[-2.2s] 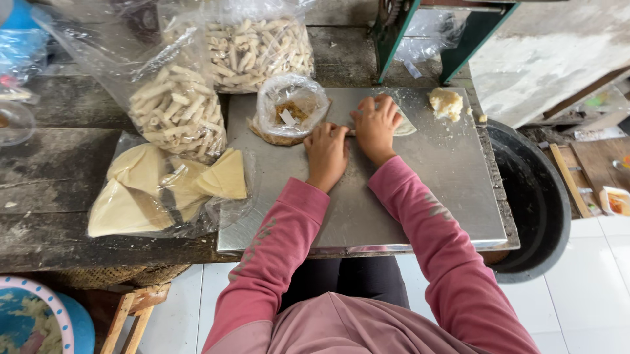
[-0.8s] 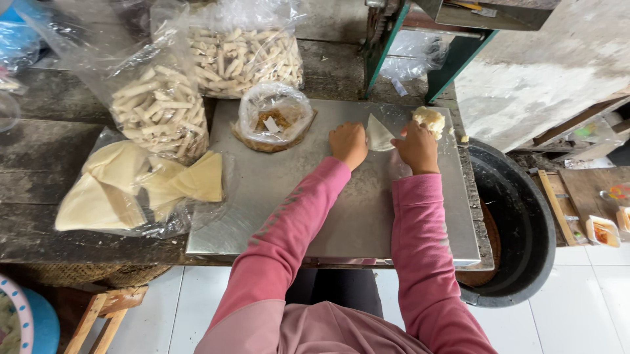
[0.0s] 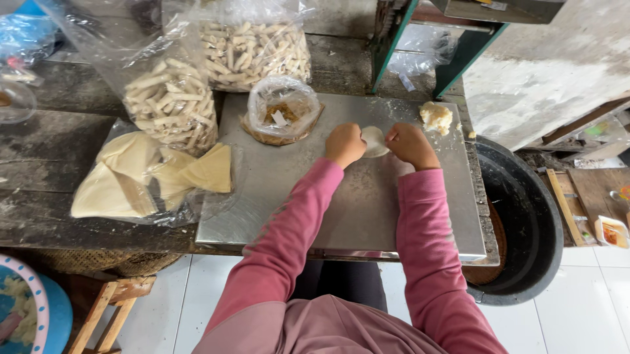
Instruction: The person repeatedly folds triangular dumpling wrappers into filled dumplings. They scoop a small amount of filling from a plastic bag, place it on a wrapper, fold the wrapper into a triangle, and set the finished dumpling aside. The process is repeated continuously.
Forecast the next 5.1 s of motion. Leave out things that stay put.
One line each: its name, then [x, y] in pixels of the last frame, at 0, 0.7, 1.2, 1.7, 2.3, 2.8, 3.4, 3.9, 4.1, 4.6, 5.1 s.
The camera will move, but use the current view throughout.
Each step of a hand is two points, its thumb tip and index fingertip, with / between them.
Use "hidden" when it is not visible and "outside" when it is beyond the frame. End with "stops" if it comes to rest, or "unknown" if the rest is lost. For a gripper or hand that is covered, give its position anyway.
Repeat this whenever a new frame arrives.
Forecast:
triangular dumpling wrapper: [374, 143] [341, 185] [343, 180] [345, 175] [337, 165] [341, 167] [338, 165] [342, 165] stops
small white plastic scoop: [279, 118] [278, 112] [277, 107] [289, 117] [286, 119] [339, 152] [341, 163] [346, 148] [300, 111] [282, 124] [282, 124]
left hand: [359, 139]/[357, 137] [342, 164]/[337, 167] [337, 161]/[336, 167] [335, 163]/[333, 155] [325, 168]/[320, 155] [321, 167]/[316, 159] [322, 171]/[317, 161] [325, 169]/[318, 161] [328, 164]/[322, 161] [333, 170]/[328, 159] [337, 164]/[325, 161]
right hand: [388, 141]/[389, 139] [278, 129]/[277, 116] [280, 100]/[276, 96] [291, 112]/[291, 111] [289, 112]/[290, 112] [344, 144]/[344, 144] [344, 162]/[345, 159] [351, 142]/[355, 140] [308, 106]/[309, 103] [361, 177]/[370, 174] [326, 128]/[326, 122]

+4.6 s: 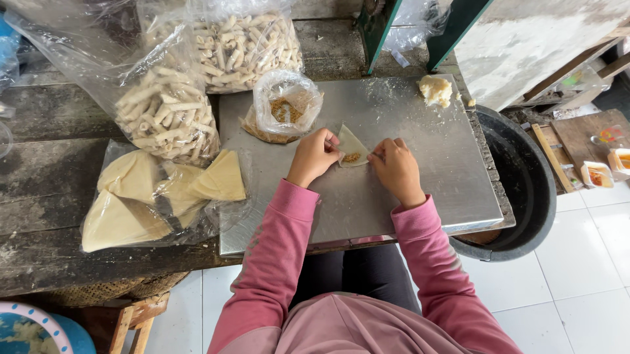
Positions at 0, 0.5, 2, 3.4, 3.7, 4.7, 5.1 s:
triangular dumpling wrapper: [351, 148] [351, 153] [342, 161] [350, 148] stops
small white plastic scoop: [285, 114] [285, 114] [279, 105] [307, 102] [347, 141] [361, 145] [319, 106]
left hand: [342, 154]/[335, 144] [345, 148]/[332, 146] [345, 146]/[333, 141] [336, 153]/[331, 146] [334, 153]/[329, 146] [336, 151]/[329, 145] [331, 147]/[331, 144]
right hand: [371, 156]/[380, 152] [333, 111]/[332, 105] [280, 98]/[284, 95] [311, 94]/[314, 92] [351, 132]/[352, 128] [365, 140]/[366, 136] [326, 100]/[329, 97]

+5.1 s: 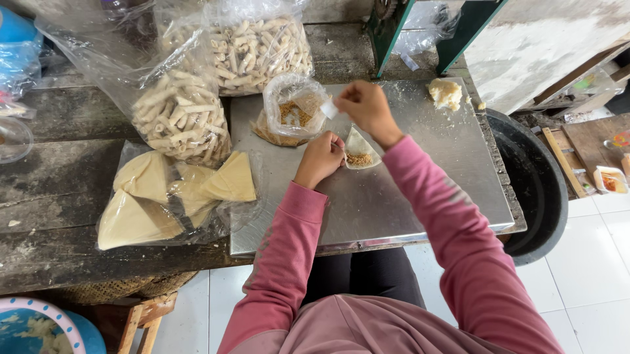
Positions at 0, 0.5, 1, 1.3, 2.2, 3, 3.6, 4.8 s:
triangular dumpling wrapper: [359, 150] [360, 150] [361, 149] [359, 146] [357, 146] [356, 151] [355, 143] [358, 171]
small white plastic scoop: [329, 108] [294, 118] stops
left hand: [339, 149]/[340, 146] [350, 153]/[342, 146] [356, 154]/[348, 146] [354, 154]/[351, 150] [356, 157]/[352, 156] [354, 163]/[350, 160] [352, 151]/[350, 149] [354, 172]/[355, 173]
right hand: [335, 102]/[339, 99] [377, 127]/[383, 128] [377, 154]/[381, 153] [366, 161]/[363, 154] [362, 158]/[361, 157] [362, 164]/[365, 156] [357, 152]/[362, 145] [366, 171]/[367, 167]

